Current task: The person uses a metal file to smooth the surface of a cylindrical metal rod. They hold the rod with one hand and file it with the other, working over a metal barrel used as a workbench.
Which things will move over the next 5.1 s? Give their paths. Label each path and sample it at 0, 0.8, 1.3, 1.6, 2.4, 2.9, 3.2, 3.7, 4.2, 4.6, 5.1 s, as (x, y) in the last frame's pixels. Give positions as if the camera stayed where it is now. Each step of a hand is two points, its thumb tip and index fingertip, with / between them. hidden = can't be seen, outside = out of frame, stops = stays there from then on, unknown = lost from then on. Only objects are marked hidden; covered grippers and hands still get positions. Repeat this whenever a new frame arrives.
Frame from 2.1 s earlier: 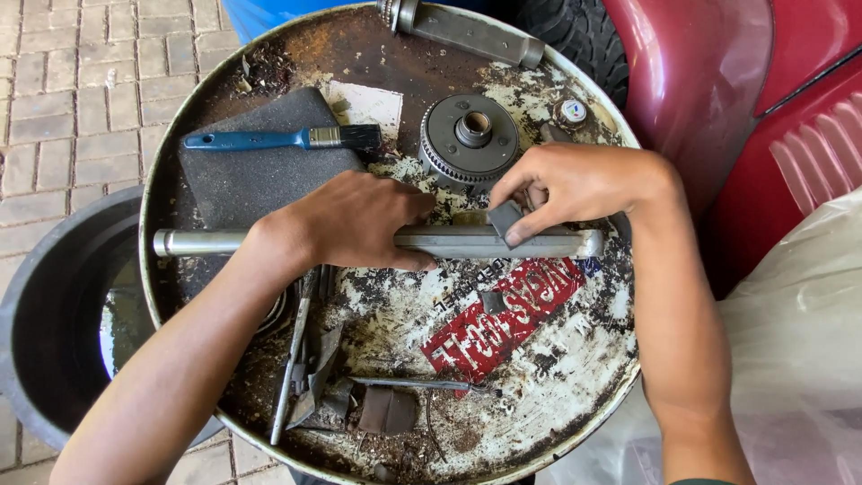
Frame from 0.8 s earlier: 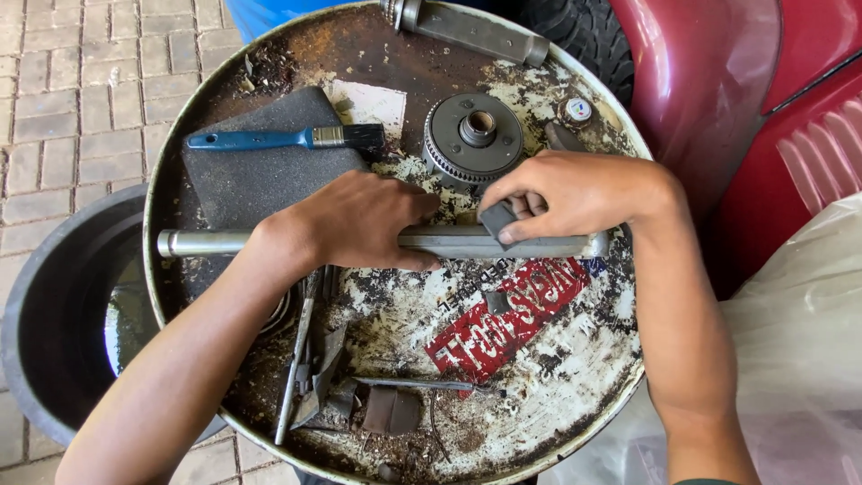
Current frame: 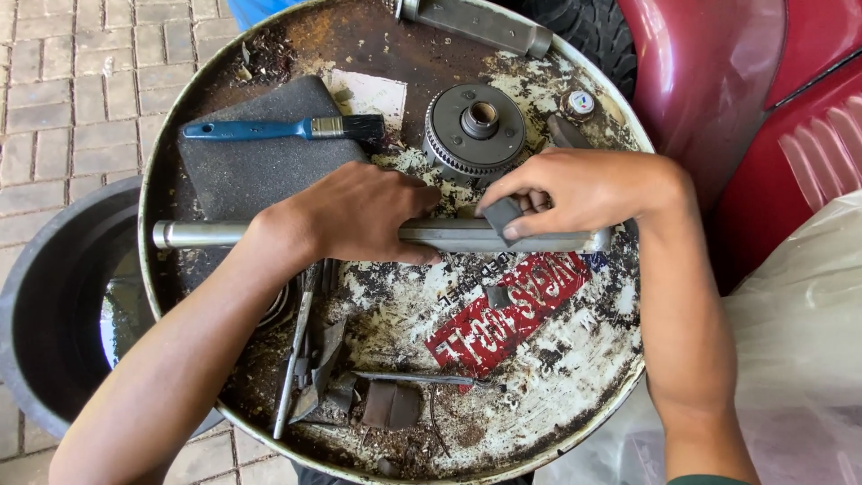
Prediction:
folded dark gray sandpaper piece: (504, 218) (481, 216) (487, 219) (464, 227) (497, 217) (485, 222) (514, 217) (487, 225) (479, 220) (485, 219) (486, 217)
right hand: (505, 223)/(481, 213) (483, 233)/(461, 212) (488, 241)/(470, 222) (466, 251)/(453, 227) (494, 238)/(481, 216) (482, 243)/(468, 217) (510, 225)/(494, 204) (482, 243)/(475, 211) (473, 236)/(468, 202) (478, 236)/(463, 206) (484, 241)/(455, 201)

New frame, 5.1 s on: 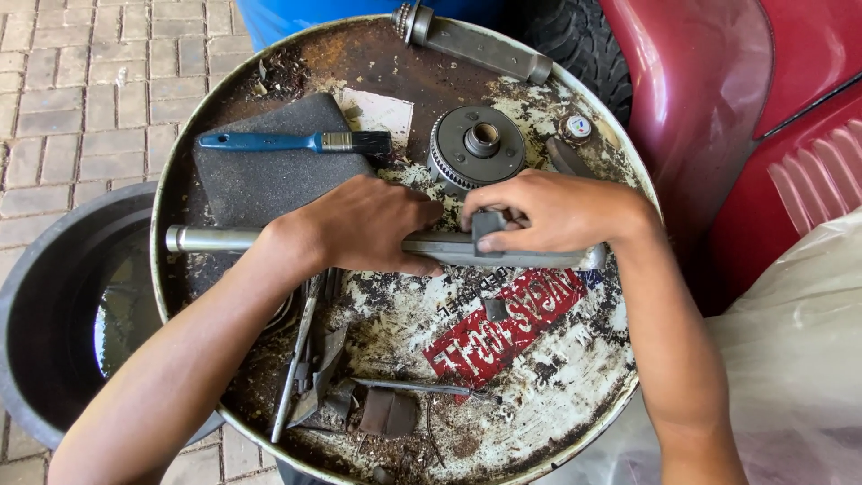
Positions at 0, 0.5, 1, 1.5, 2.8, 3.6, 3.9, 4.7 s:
folded dark gray sandpaper piece: (488, 230) (486, 226) (491, 229) (484, 235) (469, 241) (502, 216) (498, 214) (511, 227)
left hand: (438, 276)/(416, 240) (438, 275)/(421, 239) (439, 276)/(422, 239) (438, 277)/(417, 241) (453, 271)/(409, 249) (438, 271)/(418, 242) (447, 267)/(458, 226) (446, 264)/(464, 241)
right hand: (485, 253)/(457, 214) (492, 246)/(461, 199) (476, 240)/(476, 246) (470, 243)/(459, 241) (455, 253)/(453, 254) (487, 226)/(470, 216) (481, 223)/(461, 207) (492, 242)/(476, 221)

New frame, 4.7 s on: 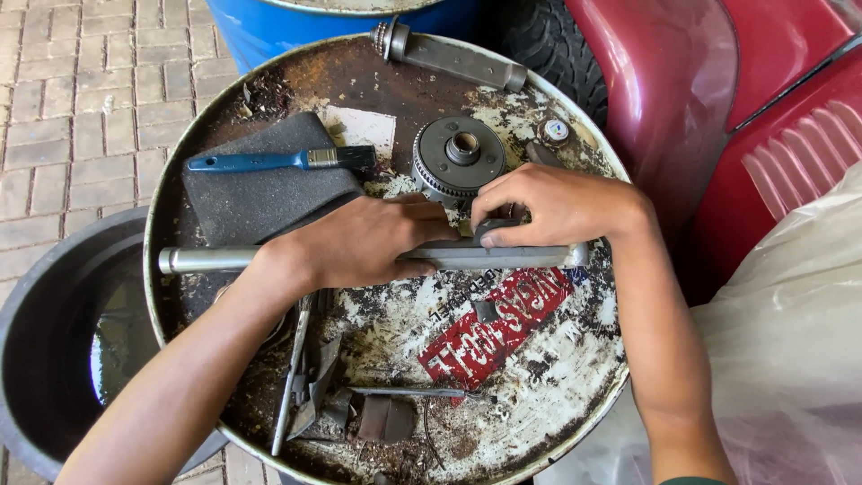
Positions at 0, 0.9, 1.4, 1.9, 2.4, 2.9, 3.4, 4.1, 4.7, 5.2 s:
folded dark gray sandpaper piece: (494, 230) (500, 239) (507, 229) (499, 235) (487, 232) (467, 238) (483, 236) (493, 234) (498, 241) (501, 237)
left hand: (434, 269)/(450, 246) (433, 269)/(448, 245) (429, 267)/(445, 243) (431, 274)/(430, 247) (438, 276)/(433, 247) (439, 279)/(433, 240) (433, 281)/(428, 246) stops
right hand: (477, 246)/(462, 226) (492, 246)/(474, 239) (499, 240)/(475, 226) (494, 240)/(484, 225) (482, 245)/(465, 226) (463, 249)/(456, 233) (476, 242)/(466, 233) (487, 240)/(478, 229) (484, 245)/(478, 233) (483, 246)/(478, 237)

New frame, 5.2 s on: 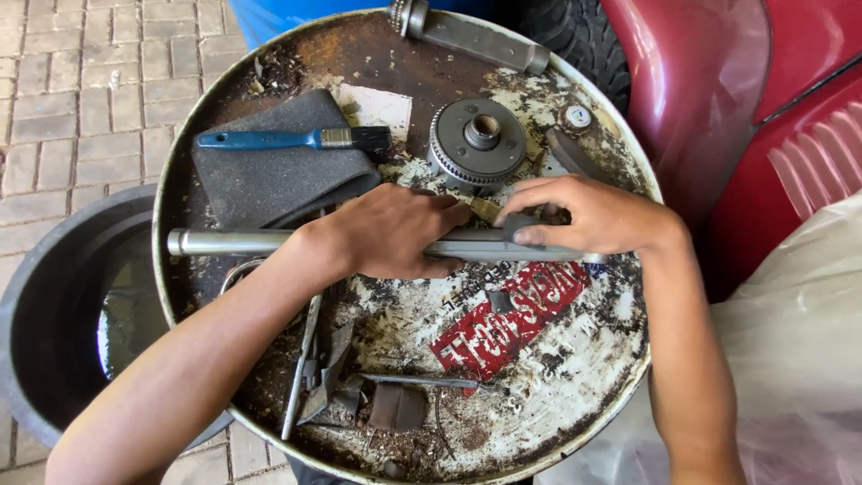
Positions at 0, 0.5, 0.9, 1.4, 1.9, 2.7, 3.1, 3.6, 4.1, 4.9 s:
folded dark gray sandpaper piece: (520, 228) (506, 235) (505, 236) (482, 232) (491, 239) (490, 239) (485, 258) (517, 250) stops
left hand: (449, 272)/(445, 239) (445, 275)/(441, 243) (457, 274)/(447, 241) (458, 271)/(432, 239) (461, 273)/(441, 241) (458, 276)/(452, 241) (463, 282)/(461, 245) (460, 284)/(461, 247) (458, 287)/(455, 249) (454, 283)/(425, 254)
right hand: (502, 236)/(495, 227) (493, 247)/(490, 232) (491, 244)/(490, 231) (477, 243)/(476, 224) (482, 257)/(477, 229) (483, 246)/(474, 220) (482, 276)/(470, 237) (504, 274)/(482, 235) (516, 268)/(499, 221) (507, 264)/(526, 257)

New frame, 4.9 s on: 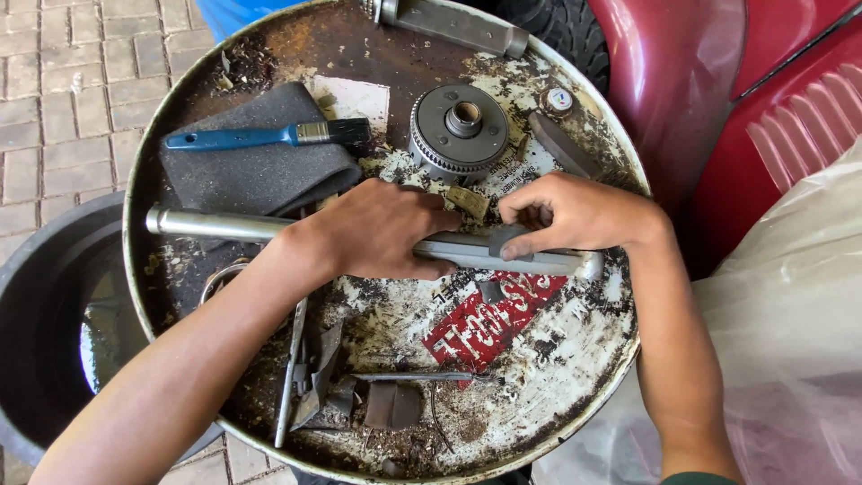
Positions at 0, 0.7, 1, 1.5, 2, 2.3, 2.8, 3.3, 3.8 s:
folded dark gray sandpaper piece: (508, 240) (500, 238) (505, 226) (503, 238) (501, 243) (521, 226) (505, 238) (509, 231) (495, 232)
left hand: (442, 276)/(412, 247) (449, 281)/(419, 250) (446, 279)/(417, 247) (454, 272)/(435, 240) (454, 273)/(440, 238) (449, 272)/(449, 236) (450, 278)/(426, 243) (449, 273)/(441, 241) (449, 271)/(449, 236)
right hand: (495, 252)/(514, 244) (489, 255)/(481, 267) (491, 248)/(503, 247) (500, 255)/(521, 250) (497, 261)/(516, 257) (518, 244)/(530, 246) (509, 251)/(521, 247) (514, 249)/(520, 245) (498, 251)/(501, 250)

